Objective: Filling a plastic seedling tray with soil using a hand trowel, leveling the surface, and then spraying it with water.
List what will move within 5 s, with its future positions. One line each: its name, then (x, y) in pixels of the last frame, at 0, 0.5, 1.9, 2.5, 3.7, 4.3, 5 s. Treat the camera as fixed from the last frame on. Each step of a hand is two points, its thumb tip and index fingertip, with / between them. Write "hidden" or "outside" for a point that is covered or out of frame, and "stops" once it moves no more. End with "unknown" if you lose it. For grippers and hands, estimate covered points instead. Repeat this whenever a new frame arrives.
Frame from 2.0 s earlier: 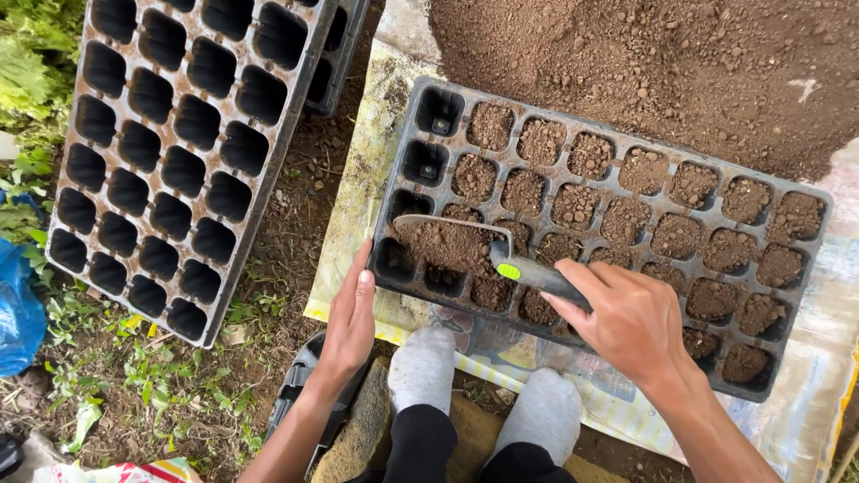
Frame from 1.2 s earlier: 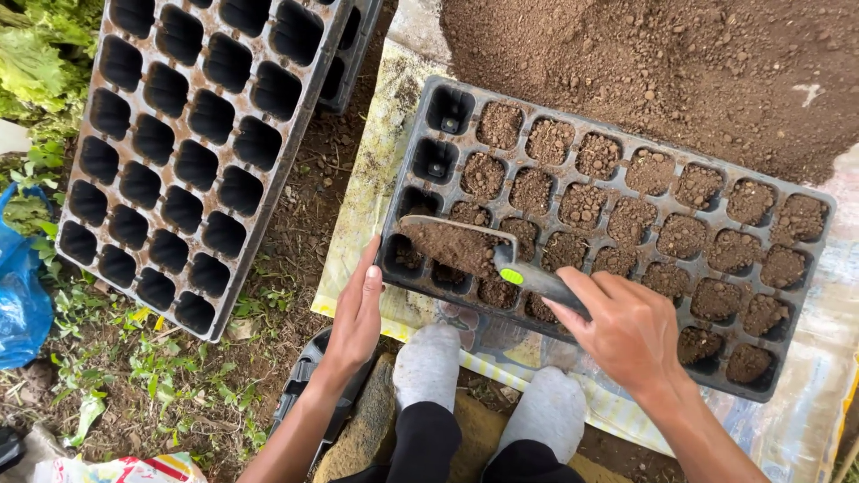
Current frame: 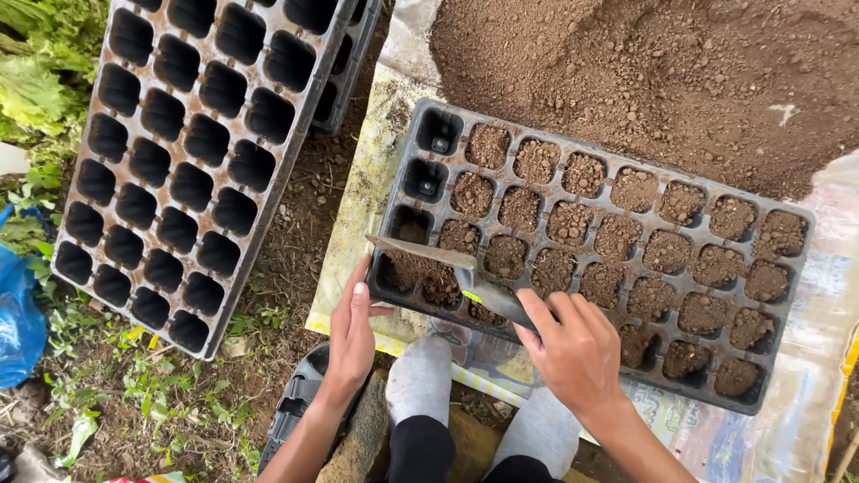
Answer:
gray hand trowel with green accents: (471, 283) (485, 279) (493, 287) (498, 275) (473, 285) (450, 299) (478, 279)
left hand: (362, 288)/(366, 256) (363, 286)/(367, 260) (359, 284)/(366, 258) (357, 278)/(365, 255) (330, 284)/(363, 260) (320, 292)/(364, 272) (327, 302)/(369, 285)
right hand: (517, 320)/(523, 296) (529, 322)/(533, 289) (536, 330)/(539, 293) (546, 320)/(542, 281) (525, 329)/(515, 294) (506, 331)/(489, 309) (519, 327)/(511, 297)

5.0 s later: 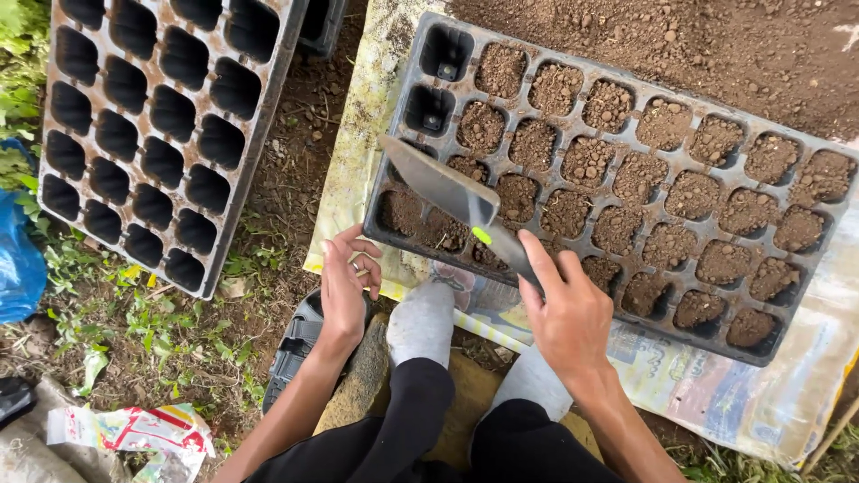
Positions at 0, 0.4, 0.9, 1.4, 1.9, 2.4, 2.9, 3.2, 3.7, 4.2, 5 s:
gray hand trowel with green accents: (482, 220) (494, 219) (445, 233) (461, 210) (456, 213) (482, 214) (470, 244) (464, 244) (508, 242) (563, 254) outside
left hand: (321, 242)/(366, 226) (321, 242)/(364, 227) (319, 239)/(364, 226) (336, 239)/(366, 224) (358, 247)/(368, 226) (348, 243)/(369, 227) (336, 240)/(365, 227) (337, 238)/(368, 224) (339, 238)/(367, 226) (346, 240)/(368, 229) (362, 240)/(368, 218)
right hand: (524, 272)/(517, 240) (534, 269)/(535, 236) (505, 280)/(490, 250) (526, 254)/(504, 220) (525, 252)/(499, 218) (529, 264)/(525, 226) (519, 287)/(518, 247) (515, 287)/(516, 247) (558, 291)/(560, 246) (611, 306)/(611, 259) outside

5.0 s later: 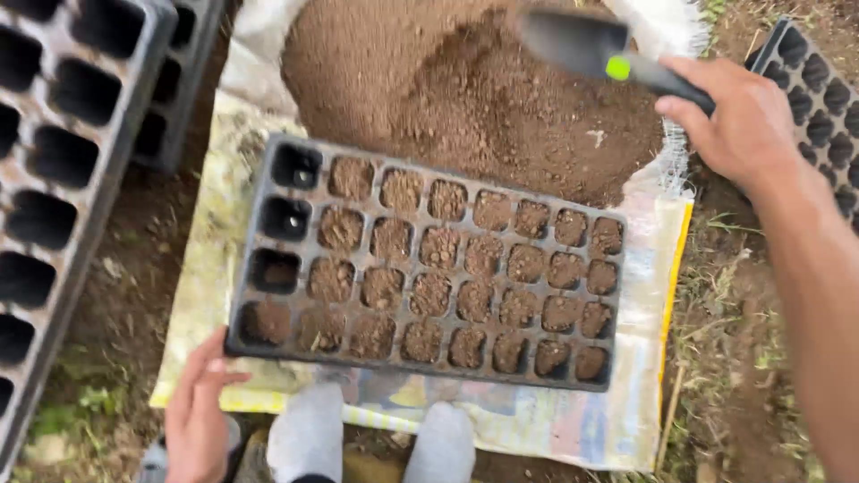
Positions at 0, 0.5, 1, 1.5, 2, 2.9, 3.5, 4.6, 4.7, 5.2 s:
gray hand trowel with green accents: (619, 64) (643, 68) (640, 134) (572, 143) (547, 120) (561, 150) (586, 132) (463, 206) (428, 226) (394, 220)
left hand: (224, 357)/(232, 327) (210, 351)/(229, 332) (236, 316)/(244, 318) (236, 324)/(241, 324) (236, 330)/(239, 322) (240, 330)/(246, 324) (240, 332)/(236, 320) (241, 338)/(235, 317) stops
right hand: (667, 105)/(666, 59) (668, 122)/(684, 114) (654, 194)/(655, 166) (592, 197)/(594, 175) (556, 177)/(561, 162) (567, 207)/(567, 184) (590, 198)/(593, 171) (502, 267)/(494, 239) (473, 281)/(465, 254) (440, 266)/(436, 236)

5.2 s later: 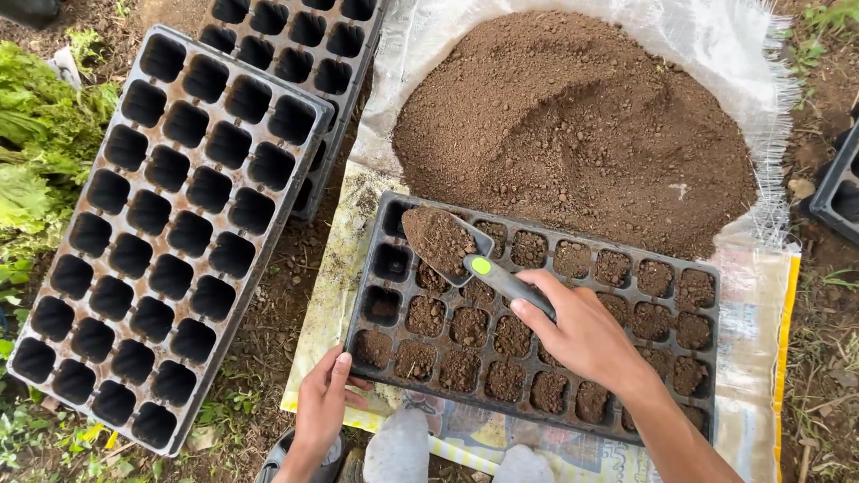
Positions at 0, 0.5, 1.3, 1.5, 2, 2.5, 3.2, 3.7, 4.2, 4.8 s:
gray hand trowel with green accents: (478, 264) (468, 256) (471, 250) (473, 249) (463, 250) (473, 256) (472, 252) (491, 262) (506, 261) (473, 294)
right hand: (517, 304)/(513, 279) (510, 291)/(509, 281) (521, 272)/(517, 250) (522, 269)/(517, 246) (507, 277)/(507, 248) (519, 290)/(519, 257) (521, 292)/(521, 258) (536, 299)/(534, 266) (560, 308)/(556, 278) (531, 334)/(522, 304)

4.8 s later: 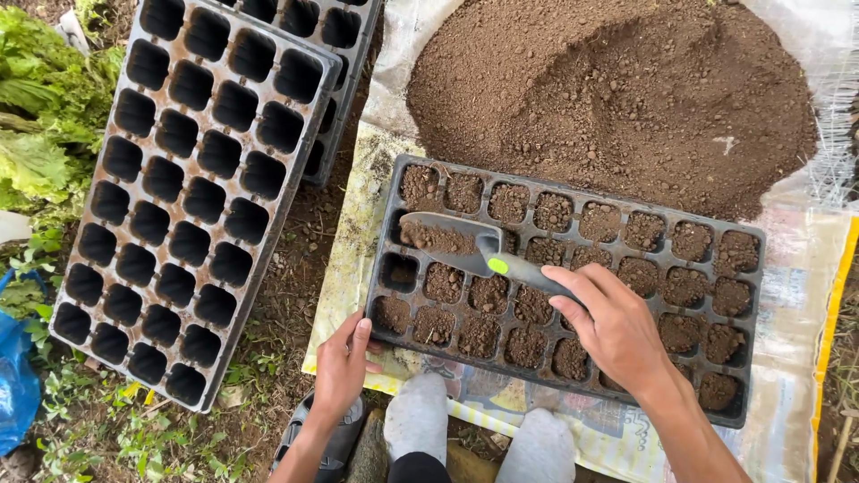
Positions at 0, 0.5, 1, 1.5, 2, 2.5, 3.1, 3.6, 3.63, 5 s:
gray hand trowel with green accents: (495, 259) (485, 238) (491, 232) (492, 220) (496, 205) (503, 200) (674, 181) (624, 155) (627, 157) (506, 269)
right hand: (556, 300)/(548, 270) (544, 293)/(532, 259) (553, 284)/(542, 245) (559, 266)/(540, 228) (564, 248)/(543, 215) (561, 250)/(546, 216) (733, 238)/(728, 207) (655, 207)/(653, 177) (658, 209)/(655, 179) (574, 309)/(556, 276)

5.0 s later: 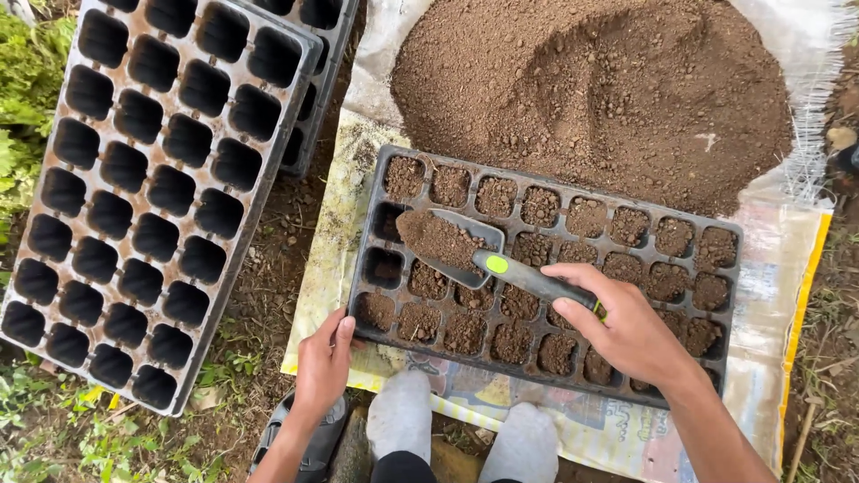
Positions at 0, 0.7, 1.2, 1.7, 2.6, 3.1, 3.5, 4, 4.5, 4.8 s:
gray hand trowel with green accents: (493, 263) (462, 239) (672, 189) (620, 163) (633, 174) (486, 255) (489, 245) (481, 244) stops
right hand: (561, 304)/(543, 271) (492, 266)/(509, 243) (737, 241)/(724, 220) (663, 227)/(657, 201) (673, 255)/(662, 221) (567, 294)/(547, 264) (565, 278)/(548, 251) (557, 276)/(541, 244) (561, 273)/(549, 243) (557, 274)/(552, 242)

